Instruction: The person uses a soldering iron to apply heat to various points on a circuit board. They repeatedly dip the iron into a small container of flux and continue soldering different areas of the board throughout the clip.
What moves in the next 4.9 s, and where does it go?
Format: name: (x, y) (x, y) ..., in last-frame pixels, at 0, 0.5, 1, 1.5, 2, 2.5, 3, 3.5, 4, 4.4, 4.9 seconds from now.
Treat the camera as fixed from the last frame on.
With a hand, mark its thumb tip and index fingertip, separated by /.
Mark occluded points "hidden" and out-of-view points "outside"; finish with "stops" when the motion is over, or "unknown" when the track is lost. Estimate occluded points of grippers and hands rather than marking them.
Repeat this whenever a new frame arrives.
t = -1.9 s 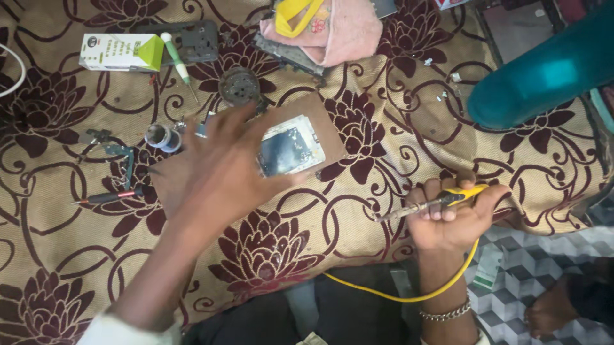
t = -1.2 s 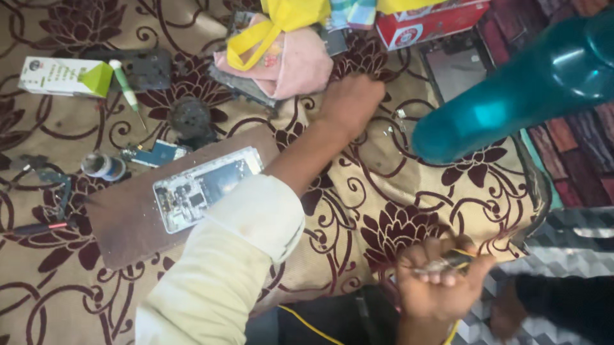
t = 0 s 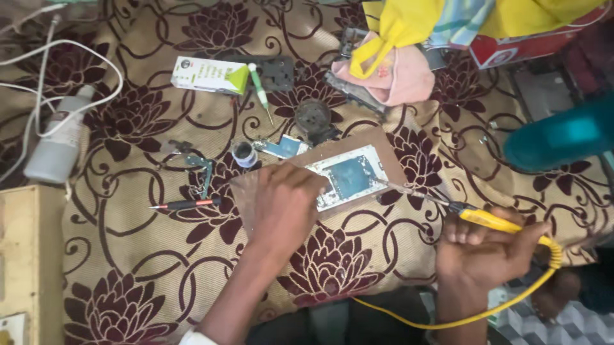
yellow soldering iron: (475, 216) (458, 236) (458, 235) (470, 218) (436, 200) (451, 206) (442, 209) (431, 224) (435, 223) (446, 226) (438, 224)
left hand: (307, 195)/(327, 181) (457, 106)/(462, 103) (465, 103)/(461, 105) (307, 183)/(318, 178) (317, 207)/(309, 167) (312, 204)/(307, 170) stops
right hand: (550, 242)/(495, 230) (521, 246)/(478, 236) (517, 243)/(474, 233) (536, 239)/(487, 227) (504, 206)/(452, 204) (509, 212)/(464, 209) (503, 220)/(457, 217) (487, 245)/(448, 228) (498, 253)/(458, 230) (506, 258)/(470, 232) (492, 256)/(459, 229)

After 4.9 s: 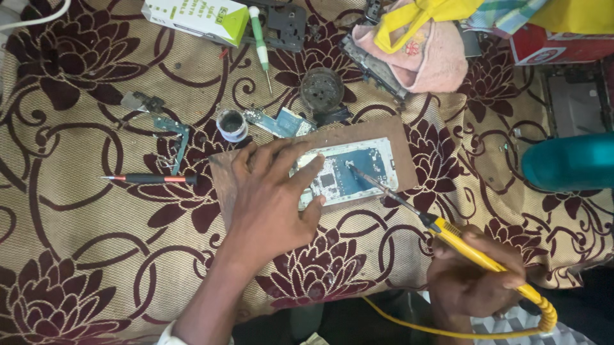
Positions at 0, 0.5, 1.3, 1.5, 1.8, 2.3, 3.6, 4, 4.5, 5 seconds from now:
yellow soldering iron: (456, 240) (467, 216) (472, 198) (474, 194) (472, 179) (477, 192) (496, 227) (456, 138) (403, 121) (403, 116)
right hand: (516, 288)/(479, 248) (529, 216)/(482, 216) (535, 193)/(515, 210) (534, 187)/(500, 204) (536, 162)/(491, 186) (540, 182)/(495, 196) (570, 242)/(502, 244) (512, 143)/(472, 136) (429, 115)/(409, 114) (424, 111)/(403, 115)

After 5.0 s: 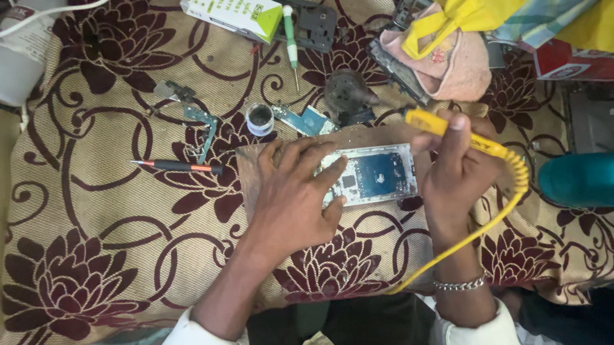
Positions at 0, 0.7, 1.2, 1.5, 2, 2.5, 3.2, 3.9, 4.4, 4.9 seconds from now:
yellow soldering iron: (430, 124) (374, 152) (363, 190) (366, 198) (381, 205) (362, 212) (384, 212) (388, 202) (459, 199) (508, 229)
small round flux container: (260, 119) (273, 122) (285, 139) (285, 138) (292, 146) (288, 146) (296, 152) (296, 151) (286, 141) (273, 128)
left hand: (338, 201)/(340, 164) (280, 136)/(265, 105) (282, 140)/(284, 120) (277, 142)/(285, 119) (279, 147)/(288, 126) (289, 146)/(290, 123) (286, 149)/(292, 132) (287, 150)/(297, 132) (296, 157)/(279, 122) (279, 147)/(260, 105)
right hand: (453, 120)/(429, 123) (399, 148)/(386, 139) (382, 190)/(370, 175) (397, 204)/(384, 186) (396, 210)/(386, 198) (392, 230)/(384, 211) (406, 220)/(395, 207) (430, 199)/(404, 189) (514, 201)/(474, 194) (566, 234)/(522, 233)

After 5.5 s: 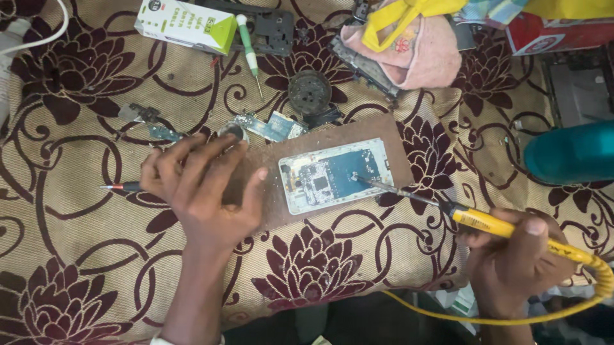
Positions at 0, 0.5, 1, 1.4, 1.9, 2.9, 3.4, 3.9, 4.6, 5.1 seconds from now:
yellow soldering iron: (482, 222) (483, 220) (483, 221) (477, 224) (487, 228) (466, 228) (462, 229) (457, 232) (456, 236) (453, 241)
left hand: (262, 164)/(242, 152) (285, 183)/(269, 169) (319, 221)/(295, 157) (314, 217)/(294, 161) (312, 216)/(295, 164) (311, 214)/(295, 163) (310, 213)/(295, 165) (304, 214)/(294, 167) stops
right hand: (535, 223)/(494, 222) (532, 217)/(494, 223) (533, 224)/(496, 228) (528, 226)/(489, 228) (543, 234)/(497, 239) (518, 236)/(483, 228) (511, 237)/(481, 227) (502, 245)/(474, 235) (498, 252)/(475, 238) (501, 263)/(477, 246)

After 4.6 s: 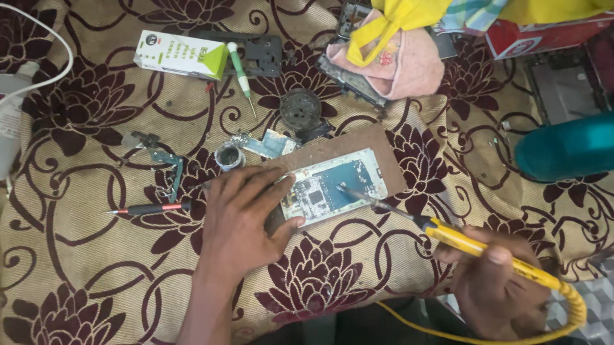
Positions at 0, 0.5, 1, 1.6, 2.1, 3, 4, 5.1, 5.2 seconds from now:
right hand: (495, 252)/(472, 239) (498, 262)/(476, 246) (499, 259)/(480, 251) (508, 260)/(480, 252) (500, 254)/(473, 242) (492, 257)/(469, 242) (492, 259)/(466, 240) (496, 266)/(472, 243) (498, 267)/(474, 243)

